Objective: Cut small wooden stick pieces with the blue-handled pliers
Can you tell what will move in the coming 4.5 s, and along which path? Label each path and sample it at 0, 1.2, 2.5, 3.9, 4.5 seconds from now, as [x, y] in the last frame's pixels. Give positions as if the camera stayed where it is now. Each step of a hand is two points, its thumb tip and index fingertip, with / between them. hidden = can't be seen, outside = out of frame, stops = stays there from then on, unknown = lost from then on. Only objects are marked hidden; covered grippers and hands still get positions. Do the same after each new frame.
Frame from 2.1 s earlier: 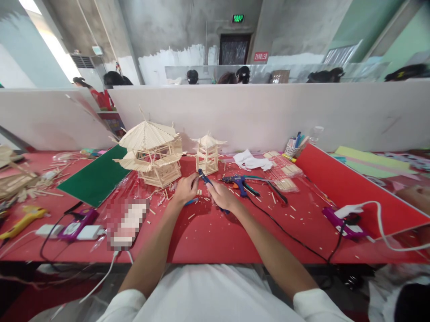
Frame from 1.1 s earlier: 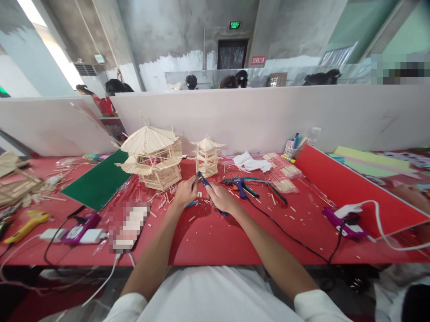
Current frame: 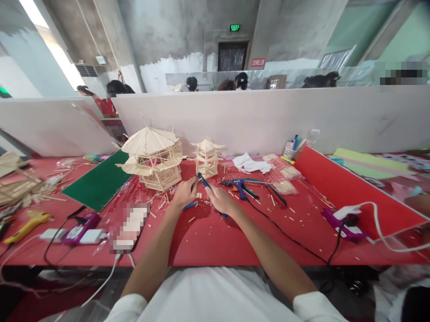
blue-handled pliers: [211, 191] [211, 189] [210, 191] [224, 209] [227, 213]
left hand: [197, 183]/[200, 185] [199, 180]/[203, 185] [199, 181]/[201, 187] [197, 179]/[200, 179] [206, 184]/[206, 185]
right hand: [206, 187]/[204, 193] [207, 186]/[203, 186] [207, 188]/[204, 191] [217, 199]/[222, 186] [208, 195]/[209, 181]

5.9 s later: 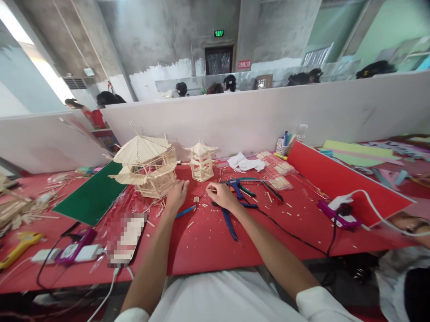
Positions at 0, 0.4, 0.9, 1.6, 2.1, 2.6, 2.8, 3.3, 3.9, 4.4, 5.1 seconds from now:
small wooden stick piece: [196, 199] hidden hidden [203, 188] stops
left hand: [189, 183]/[188, 190] [204, 205]/[208, 206] [207, 204]/[211, 205] [205, 189]/[204, 189] [205, 191]/[205, 190] [206, 192]/[206, 191] [206, 193]/[205, 191] [206, 192]/[207, 190] [205, 192]/[207, 191] [205, 193]/[207, 189] [206, 189]/[204, 190]
right hand: [208, 191]/[206, 192] [209, 190]/[208, 192] [210, 186]/[207, 187] [207, 188]/[207, 186] [207, 189]/[208, 182] [207, 188]/[208, 185] [207, 188]/[208, 187] [207, 187]/[208, 187] stops

